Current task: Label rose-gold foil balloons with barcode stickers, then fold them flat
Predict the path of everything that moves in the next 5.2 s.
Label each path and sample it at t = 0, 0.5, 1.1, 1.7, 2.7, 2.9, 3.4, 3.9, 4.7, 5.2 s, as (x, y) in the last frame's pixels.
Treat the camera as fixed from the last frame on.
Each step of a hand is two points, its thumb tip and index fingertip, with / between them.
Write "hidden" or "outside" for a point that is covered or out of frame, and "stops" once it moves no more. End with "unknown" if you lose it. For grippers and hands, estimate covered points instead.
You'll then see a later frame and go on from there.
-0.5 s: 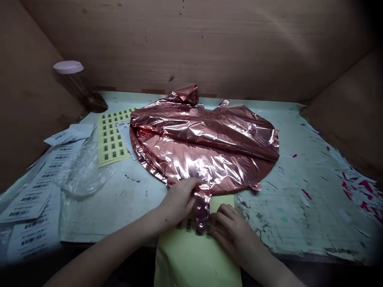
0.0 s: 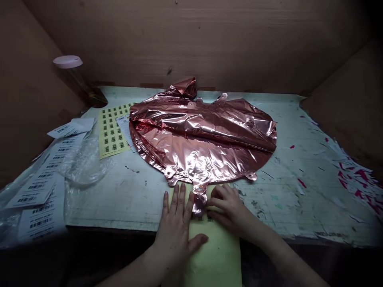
rose-gold foil balloon: (201, 155) (201, 155) (201, 155) (201, 155) (201, 155) (200, 153) (199, 146) (204, 122) stops
barcode sticker: (207, 210) (207, 210) (216, 214) (201, 182) hidden hidden hidden hidden hidden hidden
right hand: (208, 211)/(205, 210) (215, 210)/(213, 211) (215, 208)/(214, 210) (210, 185)/(211, 187) (203, 168)/(201, 161) (205, 190)/(192, 186) (200, 142)/(204, 149) (213, 105)/(217, 103) (205, 202)/(204, 207) (204, 204)/(203, 207)

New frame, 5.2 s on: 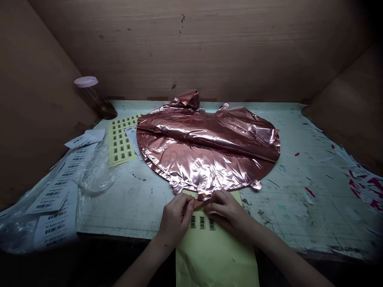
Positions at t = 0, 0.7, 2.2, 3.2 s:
barcode sticker: (212, 224) (212, 223) (206, 170) hidden
left hand: (192, 201)/(196, 206) (192, 201)/(196, 206) (200, 220)/(209, 221) (198, 192)/(202, 183)
right hand: (209, 212)/(208, 216) (210, 213)/(209, 217) (206, 177)/(203, 172) (201, 188)/(205, 190)

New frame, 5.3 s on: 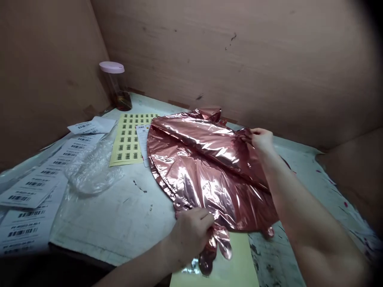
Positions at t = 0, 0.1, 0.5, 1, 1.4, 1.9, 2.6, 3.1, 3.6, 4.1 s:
rose-gold foil balloon: (214, 145) (216, 147) (224, 156) stops
yellow sticker backing sheet: (218, 265) (218, 265) (218, 265) outside outside outside stops
barcode sticker: (230, 277) (230, 277) (230, 277) (230, 277) (230, 277) (230, 277) (230, 277) (230, 277) (231, 277) (214, 208)
left hand: (204, 223)/(209, 231) (204, 221)/(208, 226) (208, 215)/(213, 217) outside outside outside outside outside outside outside/(226, 282)

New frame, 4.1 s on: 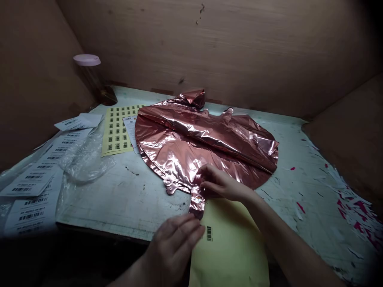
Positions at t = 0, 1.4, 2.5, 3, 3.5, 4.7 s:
rose-gold foil balloon: (202, 161) (205, 136) (210, 144) (210, 140) (210, 136) (210, 134)
left hand: (194, 243)/(206, 230) (188, 193)/(207, 183) (199, 227)/(202, 207) (205, 159)/(209, 140) (177, 134)/(182, 132) (201, 250)/(205, 231)
right hand: (202, 184)/(200, 179) (216, 113)/(214, 118) (207, 223)/(208, 227) (209, 224)/(207, 225) (210, 223)/(209, 227) (220, 240)/(220, 253)

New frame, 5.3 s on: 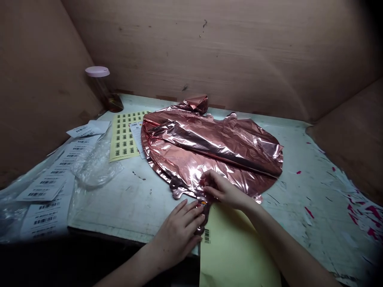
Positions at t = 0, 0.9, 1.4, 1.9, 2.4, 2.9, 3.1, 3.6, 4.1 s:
rose-gold foil balloon: (208, 168) (211, 169) (209, 170) (213, 134) stops
left hand: (199, 235)/(208, 218) (211, 205)/(212, 193) (202, 206)/(209, 195) (201, 220)/(209, 219) (193, 215)/(201, 211) (192, 217)/(200, 213) stops
right hand: (204, 186)/(203, 183) (215, 206)/(208, 207) (214, 194)/(216, 193) (226, 130)/(227, 125) (208, 225)/(204, 229) (206, 225)/(206, 229) (207, 226)/(207, 228) stops

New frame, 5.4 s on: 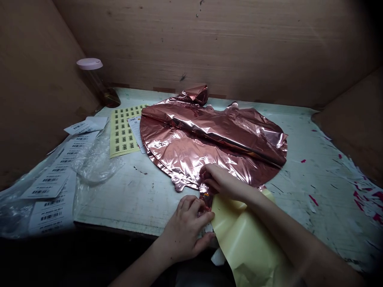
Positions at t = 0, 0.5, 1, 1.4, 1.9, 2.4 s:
rose-gold foil balloon: (209, 158) (209, 158) (209, 158) (214, 157) (215, 156) (219, 153)
yellow sticker backing sheet: (251, 242) (244, 231) (244, 233) (230, 216) stops
left hand: (213, 235)/(216, 216) (212, 212)/(217, 182) (206, 200)/(220, 200) (200, 187)/(208, 184) (206, 177)/(204, 169) (209, 180)/(213, 163)
right hand: (205, 177)/(202, 177) (246, 232)/(246, 209) (303, 255)/(289, 241) (221, 187)/(212, 185) (221, 183)/(218, 187) (223, 175)/(227, 172)

